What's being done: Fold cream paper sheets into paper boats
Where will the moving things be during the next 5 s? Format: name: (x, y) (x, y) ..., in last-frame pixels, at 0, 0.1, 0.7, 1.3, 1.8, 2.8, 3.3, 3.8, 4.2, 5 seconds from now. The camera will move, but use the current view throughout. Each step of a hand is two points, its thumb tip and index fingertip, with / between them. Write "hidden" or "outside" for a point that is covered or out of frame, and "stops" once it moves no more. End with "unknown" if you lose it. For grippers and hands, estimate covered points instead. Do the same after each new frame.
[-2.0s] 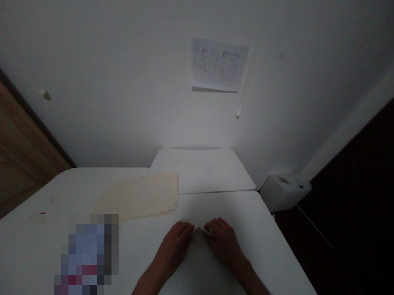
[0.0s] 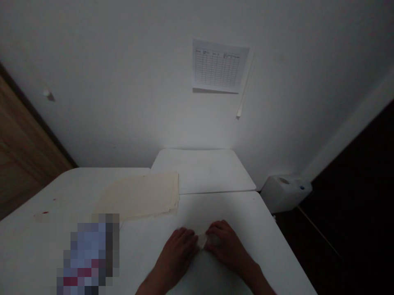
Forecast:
left hand: (194, 251)/(200, 241) (192, 245)/(200, 235) (197, 237)/(199, 235) (199, 235)/(201, 242) (201, 238)/(202, 244) (196, 235)/(195, 249) (191, 244)/(199, 238) (198, 245)/(201, 245) (201, 243)/(200, 254) (195, 245)/(199, 238)
right hand: (209, 246)/(206, 236) (210, 246)/(206, 235) (209, 239)/(207, 227) (210, 232)/(209, 239) (206, 235)/(205, 237) (210, 233)/(209, 240) (203, 242)/(198, 241) (201, 246)/(199, 244) (201, 245)/(200, 248) (205, 237)/(205, 230)

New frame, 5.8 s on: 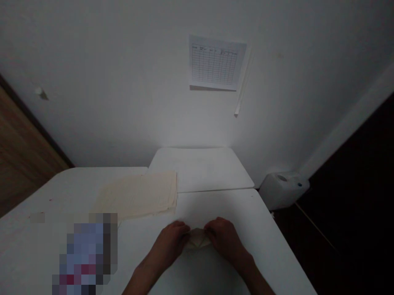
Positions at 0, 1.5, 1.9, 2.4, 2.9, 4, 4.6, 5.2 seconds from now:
left hand: (187, 235)/(189, 241) (188, 237)/(193, 238) (185, 235)/(191, 239) (181, 237)/(191, 233) (178, 238)/(188, 237) (184, 246)/(195, 233) (185, 249)/(195, 233) (182, 253)/(187, 238)
right hand: (208, 231)/(204, 232) (210, 234)/(203, 235) (209, 232)/(205, 235) (208, 232)/(205, 234) (208, 231)/(206, 233) (204, 234)/(200, 231) (207, 238)/(195, 226) (213, 233)/(207, 224)

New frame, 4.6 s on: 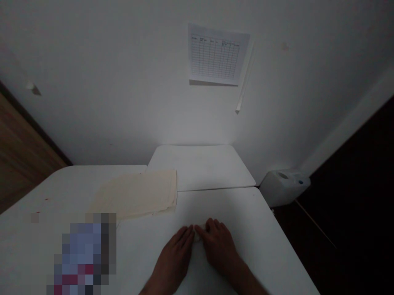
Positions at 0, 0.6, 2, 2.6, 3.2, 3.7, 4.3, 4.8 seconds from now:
folded cream paper boat: (197, 235) (197, 234) (197, 235) (187, 238) (192, 237) (197, 235) (203, 226) (194, 225)
left hand: (186, 249)/(196, 233) (182, 254)/(188, 238) (188, 256)/(194, 238) (182, 266)/(186, 245) (183, 261)/(191, 240) (188, 259)/(191, 239) (190, 231)/(195, 230) (191, 219)/(194, 226)
right hand: (207, 238)/(196, 226) (214, 233)/(207, 223) (205, 231)/(205, 236) (198, 239)/(185, 232) (200, 240)/(188, 231) (212, 246)/(203, 233) (214, 226)/(222, 209) (200, 216)/(197, 214)

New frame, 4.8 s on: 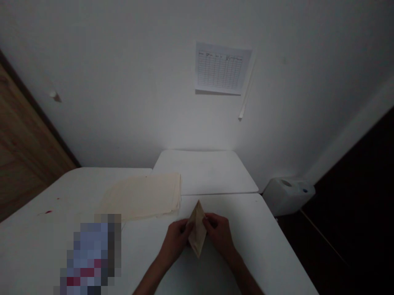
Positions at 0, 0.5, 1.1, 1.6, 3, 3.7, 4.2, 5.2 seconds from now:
folded cream paper boat: (198, 229) (197, 234) (199, 249) (199, 250) (201, 224) (196, 224) (197, 226) (197, 231)
left hand: (195, 223)/(197, 229) (192, 222)/(193, 238) (197, 235)/(189, 250) (198, 236)/(189, 251) (189, 225)/(186, 222) (182, 230)/(181, 240) (183, 231)/(180, 242) (188, 228)/(184, 221)
right hand: (203, 219)/(200, 218) (204, 222)/(202, 227) (205, 221)/(203, 219) (206, 222)/(204, 223) (217, 218)/(214, 215) (210, 223)/(205, 222) (211, 222)/(213, 233) (211, 222)/(214, 232)

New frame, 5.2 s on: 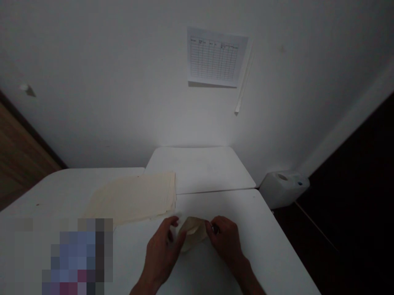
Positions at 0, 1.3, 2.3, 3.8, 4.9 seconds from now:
folded cream paper boat: (193, 232) (188, 229) (191, 236) (186, 236) (247, 199)
left hand: (183, 230)/(179, 222) (183, 224)/(183, 236) (177, 225)/(178, 225) (173, 223)/(179, 224) (166, 204)/(168, 205)
right hand: (208, 222)/(211, 232) (195, 239)/(196, 236) (203, 233)/(206, 241) (206, 250)/(201, 254) (258, 213)/(256, 207)

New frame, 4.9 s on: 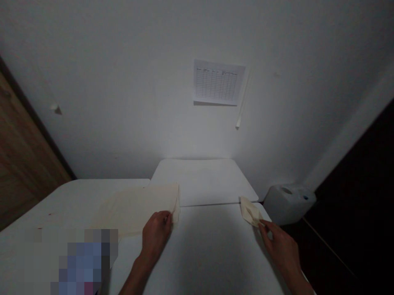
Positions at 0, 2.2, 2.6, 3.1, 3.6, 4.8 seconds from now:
cream paper sheet: (139, 209) (227, 257) (227, 257) (222, 259) (218, 260) (206, 258)
left hand: (171, 215)/(172, 217) (171, 229)/(177, 224) (164, 232)/(174, 224) (181, 225)/(179, 221) (188, 233)/(185, 241) (192, 237)/(190, 248)
right hand: (261, 226)/(260, 221) (264, 262)/(259, 265) (265, 263)/(258, 264) (258, 258)/(249, 257) (251, 245)/(244, 243) (211, 232)/(217, 214)

